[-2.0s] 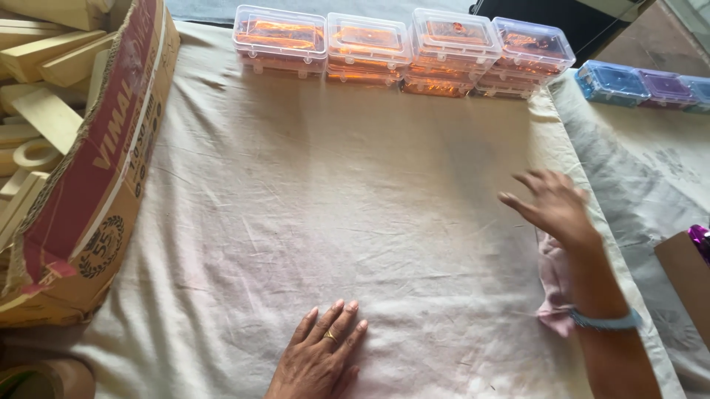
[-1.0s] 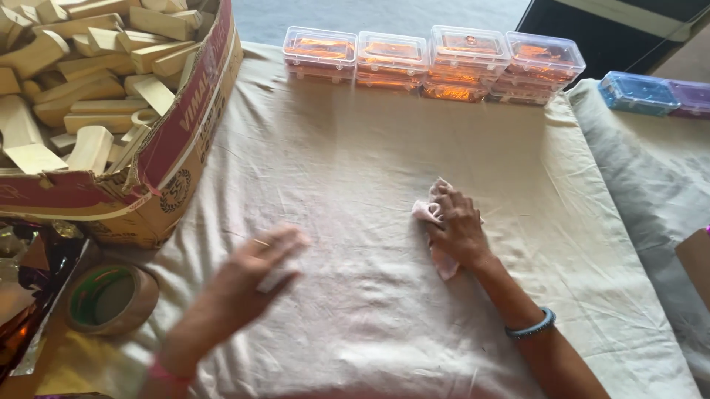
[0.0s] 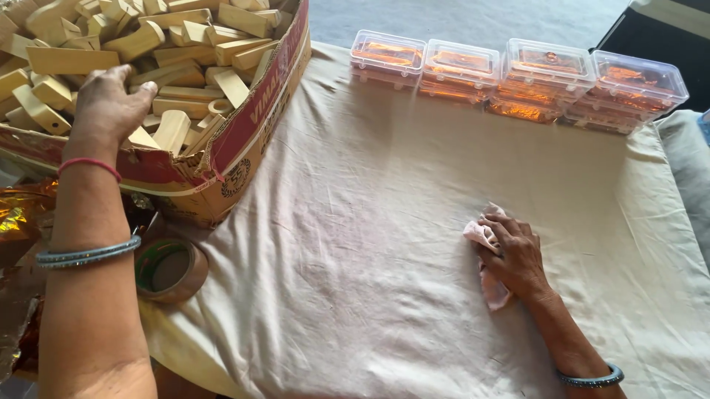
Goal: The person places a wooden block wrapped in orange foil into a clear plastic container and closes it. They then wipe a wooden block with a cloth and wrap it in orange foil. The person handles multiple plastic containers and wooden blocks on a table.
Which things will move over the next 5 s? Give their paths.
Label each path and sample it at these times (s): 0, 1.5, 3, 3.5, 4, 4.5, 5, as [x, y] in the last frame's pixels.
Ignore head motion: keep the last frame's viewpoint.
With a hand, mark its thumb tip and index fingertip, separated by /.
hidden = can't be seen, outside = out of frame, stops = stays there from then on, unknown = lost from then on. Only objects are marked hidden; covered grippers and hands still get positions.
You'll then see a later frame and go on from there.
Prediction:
pale pink cloth: [487, 246] [486, 246] [470, 234] [468, 241] [444, 234] [439, 229] [446, 226]
grooved wooden block: hidden [231, 91] [448, 234] [445, 239] [453, 233] stops
left hand: [152, 84]/[123, 67] [222, 122]/[213, 100] [439, 247]/[443, 213] [438, 252]/[436, 227] [440, 246]/[433, 232] [440, 241]/[428, 236] [434, 242]/[431, 227]
right hand: [475, 248]/[481, 221] [472, 250]/[479, 220] [469, 247]/[458, 220] [473, 241]/[472, 215] [454, 251]/[441, 236] [450, 249]/[441, 228] [448, 248]/[445, 228]

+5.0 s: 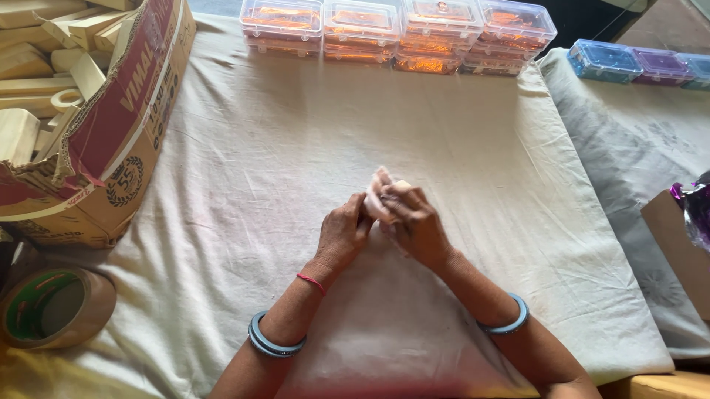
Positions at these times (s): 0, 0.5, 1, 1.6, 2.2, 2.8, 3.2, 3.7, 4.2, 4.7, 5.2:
pale pink cloth: [379, 196] [391, 191] [409, 203] [388, 205] [397, 200] [394, 197] [388, 203] [375, 217] [376, 210] [393, 219] [397, 201]
grooved wooden block: [384, 199] [376, 210] [375, 198] [370, 208] [375, 201] [375, 207] [368, 214] [363, 218] [359, 222] [377, 209] [376, 202]
left hand: [371, 215]/[366, 201] [373, 223]/[368, 205] [369, 200]/[362, 196] [370, 222]/[369, 199] [379, 209]/[364, 205] [374, 223]/[373, 194] [377, 224]/[373, 189] [354, 191]/[379, 206] [356, 196]/[373, 215] [386, 220]/[376, 191] [386, 220]/[385, 199]
right hand: [385, 218]/[379, 198] [383, 220]/[382, 203] [411, 208]/[418, 180] [391, 226]/[391, 201] [406, 215]/[398, 189] [386, 225]/[393, 198] [379, 233]/[382, 208] [375, 237]/[366, 222] [380, 235]/[372, 215] [393, 230]/[397, 220] [400, 216]/[395, 205]

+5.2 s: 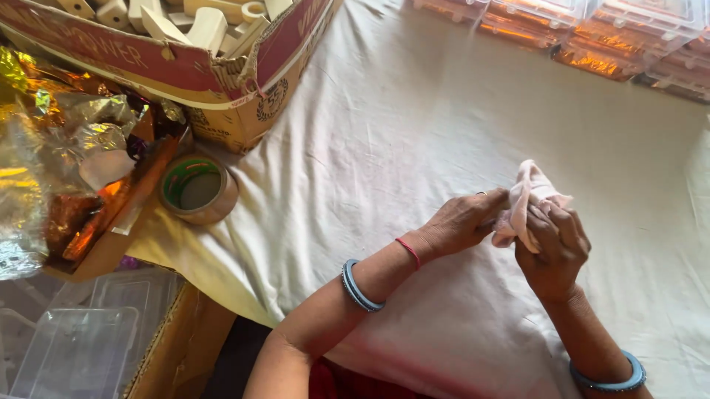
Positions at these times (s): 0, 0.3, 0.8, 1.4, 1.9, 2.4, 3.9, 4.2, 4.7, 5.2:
pale pink cloth: [526, 204] [531, 197] [484, 203] [511, 198] [477, 212] [525, 201] [497, 204] [531, 206] [487, 209] [507, 205]
grooved wooden block: [498, 198] [497, 193] [481, 182] [480, 212] [470, 186] [476, 213] [467, 222] [490, 238] [462, 214] [467, 236]
left hand: [501, 220]/[508, 198] [505, 192]/[508, 177] [460, 164]/[487, 159] [478, 174]/[509, 173] [464, 175]/[488, 182] [487, 185]/[493, 206] [468, 179]/[490, 179] [516, 234]/[511, 235] [465, 183]/[481, 202] [485, 198]/[500, 205]
right hand: [522, 220]/[523, 207] [518, 218]/[531, 201] [476, 241]/[472, 215] [514, 221]/[518, 192] [475, 254]/[462, 229] [527, 215]/[532, 189] [483, 227]/[499, 202] [521, 203]/[527, 195] [482, 223]/[484, 201] [500, 231]/[516, 200]

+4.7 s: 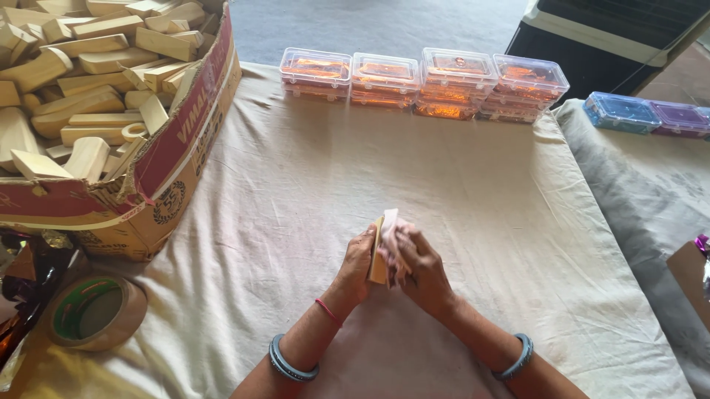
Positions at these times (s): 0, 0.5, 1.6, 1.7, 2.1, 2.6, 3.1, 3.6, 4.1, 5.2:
pale pink cloth: [392, 242] [407, 234] [387, 265] [394, 269] [386, 252] [405, 238] [378, 263] [413, 253] [484, 215] [492, 205]
grooved wooden block: [378, 252] [386, 270] [380, 238] [379, 239] [373, 233] [386, 256] [371, 233] [387, 263] [387, 248] [436, 209]
left hand: [373, 224]/[390, 236] [389, 233]/[405, 235] [369, 224]/[391, 228] [382, 233]/[377, 223] [368, 226]/[389, 216] [384, 232]/[403, 233] [355, 219]/[376, 227] [407, 248]/[387, 257] [409, 242]/[389, 208] [347, 205]/[354, 176]
right hand: [392, 255]/[387, 235] [409, 258]/[411, 228] [380, 284]/[385, 268] [384, 276]/[394, 263] [387, 284]/[381, 258] [414, 253]/[418, 223] [385, 292]/[367, 279] [415, 245]/[407, 246] [500, 201]/[493, 204] [503, 193]/[502, 198]

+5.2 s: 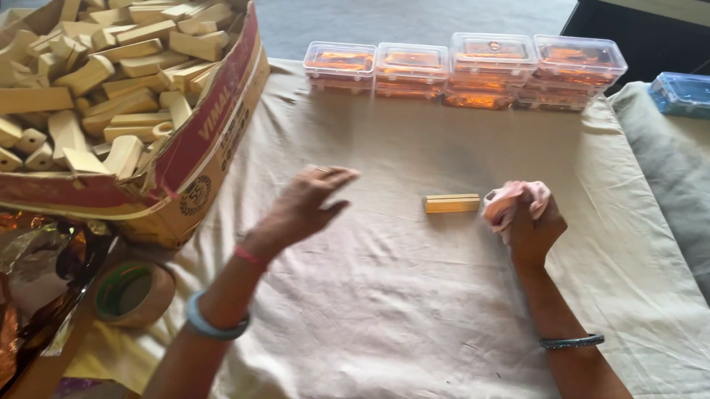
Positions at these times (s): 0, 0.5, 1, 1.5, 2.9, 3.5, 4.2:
pale pink cloth: [513, 205] [418, 261] [420, 257] [418, 254] [369, 246] [369, 244] [418, 230]
rounded wooden block: [123, 156] [123, 156] [128, 144] [337, 210] [378, 219] [360, 215] [397, 266]
left hand: [350, 203]/[357, 174] [122, 131]/[121, 118] [136, 135]/[126, 136] [323, 187]/[348, 190] [351, 201]/[395, 211] [350, 203]/[370, 202] [416, 270]/[423, 236]
right hand: [524, 192]/[524, 197] [424, 262]/[415, 239] [428, 263]/[415, 233] [430, 258]/[417, 229] [364, 258]/[367, 235] [379, 252]/[377, 234] [420, 222]/[419, 219]

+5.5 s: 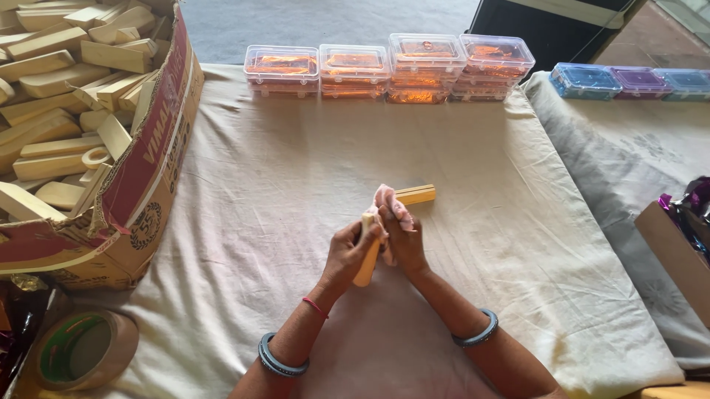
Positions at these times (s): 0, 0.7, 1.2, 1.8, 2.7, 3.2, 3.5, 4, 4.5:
pale pink cloth: [389, 216] [352, 241] [352, 227] [387, 223] [339, 237] [385, 236] [354, 254] [372, 225] [343, 255]
rounded wooden block: [367, 252] [329, 229] [354, 204] [354, 219] [332, 216] [369, 243] [314, 215] [342, 232] [336, 221]
left hand: [377, 227]/[382, 233] [318, 214]/[320, 212] [323, 212]/[348, 195] [348, 219]/[343, 209] [305, 208]/[343, 210] [384, 248]/[381, 232] [310, 201]/[321, 205] [318, 209]/[349, 219] [309, 210]/[343, 212]
right hand: [383, 210]/[377, 207] [345, 254]/[353, 230] [352, 245]/[356, 207] [389, 200]/[388, 202] [338, 262]/[335, 233] [391, 202]/[380, 219] [347, 263]/[348, 223] [373, 229]/[376, 198] [339, 263]/[336, 236]

